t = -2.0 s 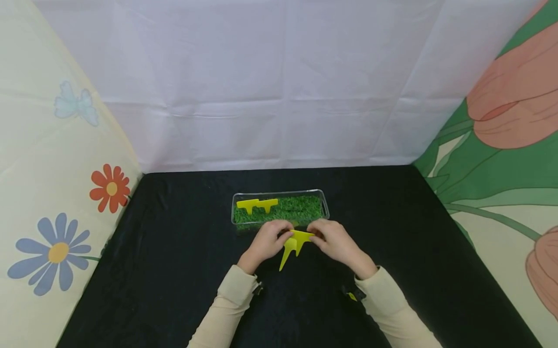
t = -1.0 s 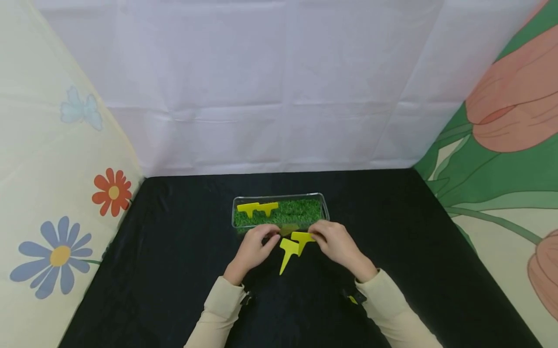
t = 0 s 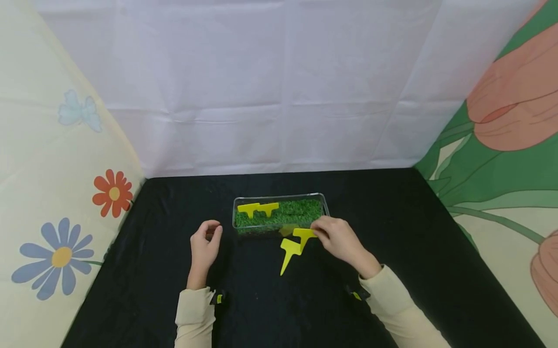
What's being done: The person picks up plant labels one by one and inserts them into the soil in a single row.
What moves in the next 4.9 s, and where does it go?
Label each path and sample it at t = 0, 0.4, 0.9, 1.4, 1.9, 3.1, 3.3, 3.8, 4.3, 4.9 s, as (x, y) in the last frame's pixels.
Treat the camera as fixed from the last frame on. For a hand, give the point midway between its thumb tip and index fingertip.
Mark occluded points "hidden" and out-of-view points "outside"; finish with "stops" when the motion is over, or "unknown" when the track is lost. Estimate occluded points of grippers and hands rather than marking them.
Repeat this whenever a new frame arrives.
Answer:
yellow T-shaped plant label: (304, 236) (304, 229) (304, 214) (299, 201) (292, 203) (290, 206) stops
right hand: (323, 232) (324, 226) (324, 212) (319, 198) (310, 200) (307, 202) stops

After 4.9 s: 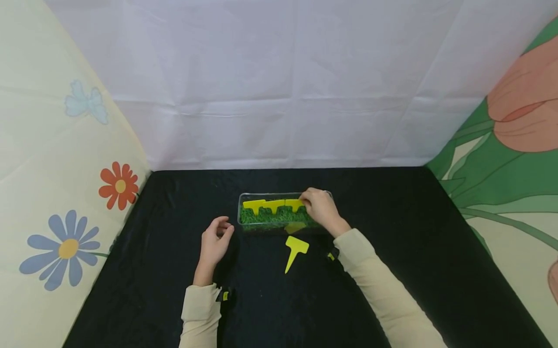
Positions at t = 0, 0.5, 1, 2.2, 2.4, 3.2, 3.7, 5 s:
left hand: (241, 223) (240, 223) (242, 223) (261, 232) (274, 239) (297, 263) (299, 272) (296, 267)
right hand: (312, 201) (313, 201) (317, 202) (334, 225) (335, 228) (335, 233) stops

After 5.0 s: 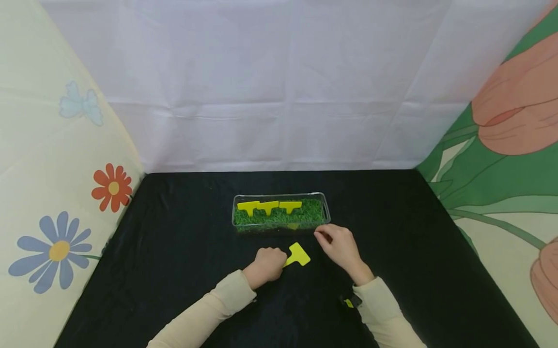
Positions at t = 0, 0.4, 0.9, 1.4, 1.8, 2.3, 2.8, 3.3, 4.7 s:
yellow T-shaped plant label: (296, 256) (297, 257) (300, 261) (302, 256) (302, 249) (299, 242) stops
left hand: (290, 268) (290, 269) (291, 270) (295, 268) (297, 263) (299, 257) (301, 257) (302, 257) (279, 237)

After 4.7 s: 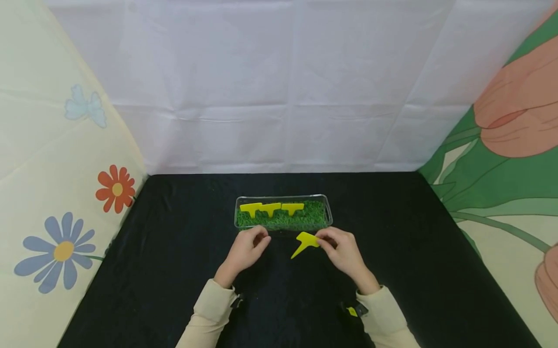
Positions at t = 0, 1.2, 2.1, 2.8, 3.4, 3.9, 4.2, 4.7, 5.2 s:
yellow T-shaped plant label: (305, 243) (307, 243) (314, 230) (320, 215) (318, 207) (316, 204) stops
left hand: (281, 239) (231, 224) (231, 227) (229, 228) (225, 229) stops
right hand: (328, 241) (330, 241) (337, 227) (342, 212) (338, 201) (335, 199) (332, 198) (329, 200) (327, 200)

